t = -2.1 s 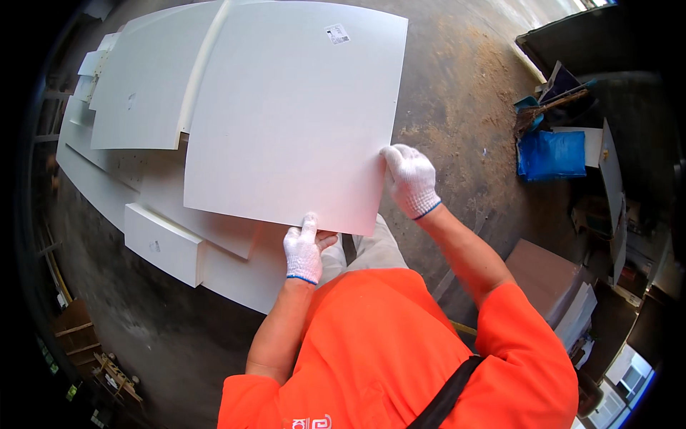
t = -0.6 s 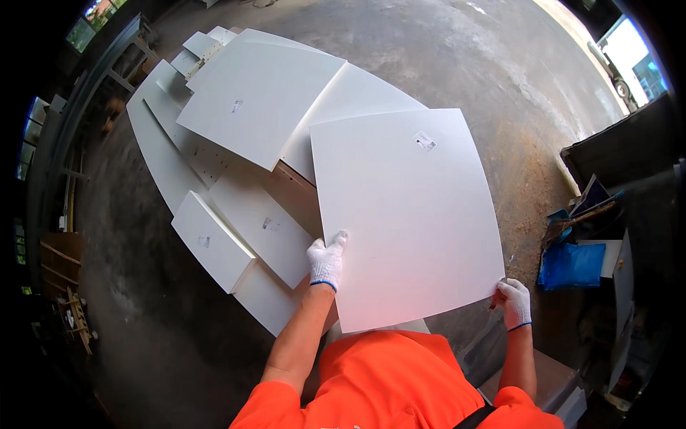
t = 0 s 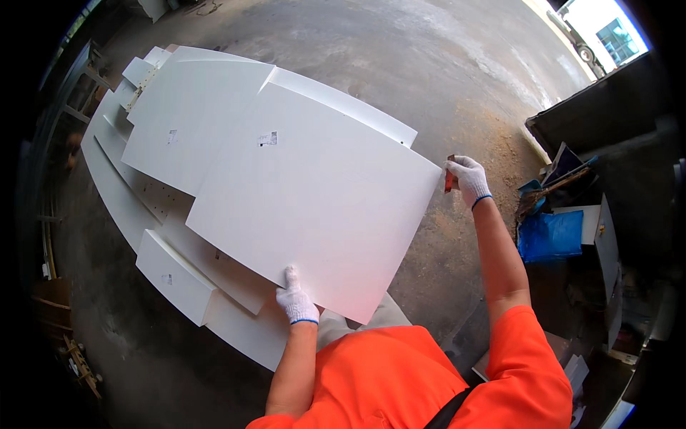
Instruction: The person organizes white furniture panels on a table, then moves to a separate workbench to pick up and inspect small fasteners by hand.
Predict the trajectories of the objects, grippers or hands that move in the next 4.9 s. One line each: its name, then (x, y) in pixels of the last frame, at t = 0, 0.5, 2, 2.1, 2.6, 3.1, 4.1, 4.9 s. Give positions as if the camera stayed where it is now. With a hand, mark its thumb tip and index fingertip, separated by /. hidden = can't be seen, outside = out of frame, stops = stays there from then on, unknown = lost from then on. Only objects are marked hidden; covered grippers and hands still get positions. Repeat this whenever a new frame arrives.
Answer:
small reddish scraper blade: (449, 175) hidden hidden hidden hidden hidden hidden (381, 321)
left hand: (289, 266)/(290, 269) (295, 272)/(304, 270) (292, 268)/(303, 264) (293, 268)/(305, 263) (299, 263)/(309, 259) (303, 261)/(309, 257) (300, 262)/(310, 258) (256, 238)/(267, 235)
right hand: (448, 163)/(447, 163) (444, 171)/(441, 166) (423, 209)/(423, 206) (402, 265)/(400, 258) (417, 238)/(417, 232) (415, 248)/(414, 240) (412, 248)/(411, 243) (376, 323)/(375, 320)

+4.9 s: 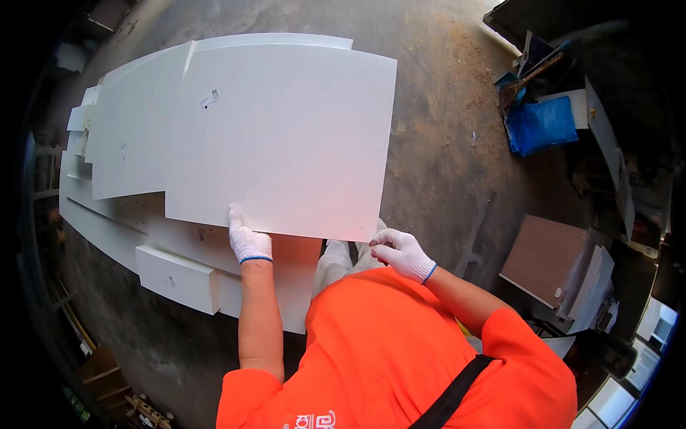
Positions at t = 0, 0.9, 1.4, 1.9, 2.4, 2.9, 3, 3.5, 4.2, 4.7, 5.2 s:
white cabinet door panel with stickers: (281, 139) (298, 138) (280, 143) (278, 143) (266, 144) (268, 144) stops
small reddish scraper blade: (381, 246) (439, 127) hidden hidden hidden hidden hidden hidden hidden hidden hidden
left hand: (230, 205)/(241, 198) (235, 207)/(240, 213) (269, 236)/(280, 234) (272, 239)/(283, 235) (252, 243)/(258, 239) (257, 247)/(263, 245) (257, 246)/(263, 245) (261, 243)/(263, 241) (270, 230)/(277, 228) (267, 227)/(283, 215) (235, 232)/(243, 226)
right hand: (375, 249)/(373, 247) (436, 112)/(433, 116) (390, 35)/(388, 33) (344, 23)/(340, 23) (362, 28)/(357, 28) (375, 53)/(363, 54) (403, 56)/(390, 55) (398, 55)/(392, 53) (366, 159)/(358, 151) (364, 215)/(356, 205) (373, 221)/(370, 217)

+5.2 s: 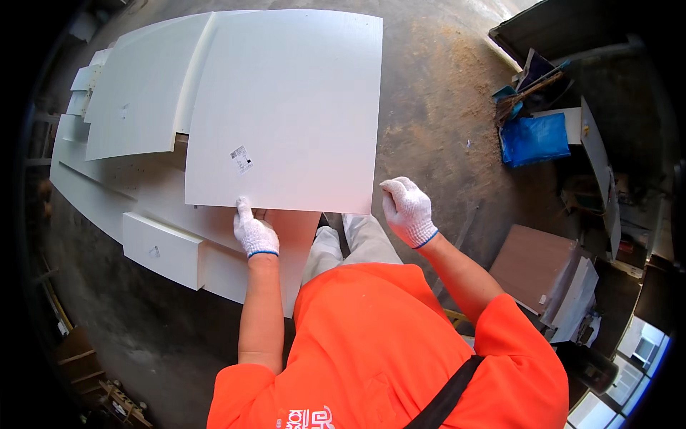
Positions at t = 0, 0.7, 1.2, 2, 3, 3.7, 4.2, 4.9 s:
white cabinet door panel with stickers: (287, 109) (298, 113) (266, 115) (275, 120) (274, 119) (274, 115) (274, 100) (310, 51)
small reddish scraper blade: hidden (401, 202) (400, 129) hidden hidden (389, 220) (380, 134) (444, 55)
left hand: (240, 198)/(247, 194) (224, 168)/(228, 175) (247, 203)/(250, 208) (290, 202)/(292, 198) (289, 199)/(298, 196) (323, 201)/(325, 199) (381, 208)/(375, 209) (346, 127)/(320, 110)
right hand: (386, 194)/(384, 189) (405, 187)/(401, 188) (401, 115)/(396, 115) (411, 81)/(408, 74) (390, 131)/(386, 122) (388, 220)/(385, 216) (382, 119)/(376, 125) (442, 33)/(436, 43)

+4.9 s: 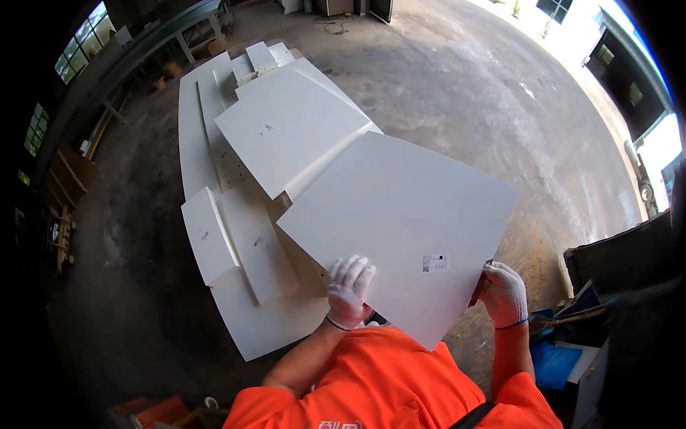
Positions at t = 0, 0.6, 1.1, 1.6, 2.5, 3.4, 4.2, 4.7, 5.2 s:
white cabinet door panel with stickers: (399, 225) (291, 89) (294, 130) (289, 128) (360, 217) stops
small reddish scraper blade: (479, 285) (414, 233) (403, 186) (370, 134) (456, 271) (453, 259) (461, 257) (466, 255) (476, 255)
left hand: (381, 290)/(374, 268) (250, 142)/(242, 151) (261, 174)/(255, 183) (261, 172)/(260, 180) (318, 279)/(302, 273) (338, 313)/(316, 310) (360, 300)/(326, 284) (420, 283)/(401, 251) (361, 242)/(329, 224)
right hand: (490, 268)/(481, 273) (428, 208)/(423, 215) (402, 173)/(400, 175) (362, 123)/(363, 126) (456, 259)/(454, 260) (449, 247)/(448, 249) (401, 290)/(393, 288) (464, 245)/(461, 245) (477, 244)/(475, 242)

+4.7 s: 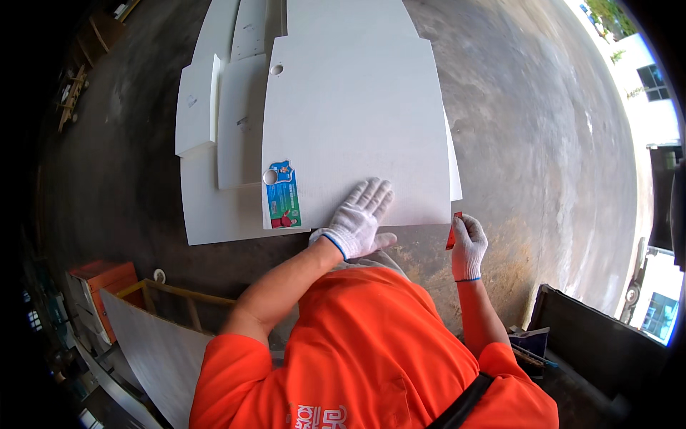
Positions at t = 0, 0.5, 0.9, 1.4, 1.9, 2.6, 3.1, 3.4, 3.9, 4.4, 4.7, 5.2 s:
white cabinet door panel with stickers: (356, 129) (356, 129) (356, 129) (356, 129) (356, 129) (356, 129) (356, 129) (356, 129) (354, 126) (310, 143) (252, 156) (216, 157)
small reddish scraper blade: (453, 231) (467, 238) (401, 225) (247, 300) (207, 357) hidden hidden hidden hidden hidden hidden hidden
left hand: (391, 234)/(386, 189) (348, 159)/(321, 126) (390, 255)/(387, 234) (280, 285)/(287, 282) (218, 348)/(222, 349) (205, 268)/(209, 271) (201, 220)/(207, 222) (238, 206)/(245, 209) (294, 169)/(300, 178) (246, 182)/(254, 196) (201, 199)/(208, 212) (171, 198)/(180, 207)
right hand: (457, 219)/(455, 216) (472, 226)/(471, 223) (412, 201)/(410, 197) (252, 236)/(252, 225) (263, 247)/(268, 241) (245, 183)/(269, 163) (276, 239)/(290, 234) (369, 235)/(372, 232) (445, 200)/(466, 201) (387, 222)/(384, 224) (324, 223)/(327, 222) (273, 204)/(290, 216)

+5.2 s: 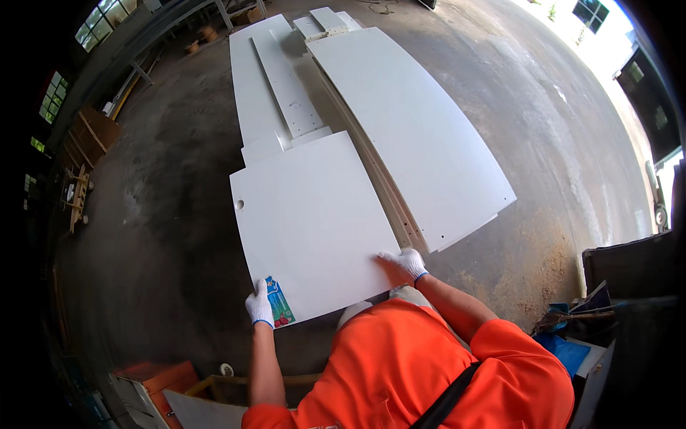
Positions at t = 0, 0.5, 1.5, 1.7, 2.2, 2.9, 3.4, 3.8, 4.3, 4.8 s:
white cabinet door panel with stickers: (313, 227) (321, 229) (314, 227) (315, 223) (318, 222) (303, 244) (303, 244) hidden hidden hidden
left hand: (260, 281)/(268, 290) (269, 278)/(277, 283) (259, 271)/(270, 283) (264, 268)/(276, 280) (266, 255)/(273, 267) (346, 356)/(349, 357) (479, 370)/(480, 365) (527, 344)/(528, 338) (535, 375)/(531, 372) (555, 378)/(553, 375)
right hand: (378, 257)/(390, 265) (403, 265)/(403, 274) (395, 266)/(393, 273) (403, 256)/(402, 266) (411, 252)/(411, 261) (419, 295)/(413, 290) (406, 340)/(401, 342) (456, 418)/(447, 420) outside outside

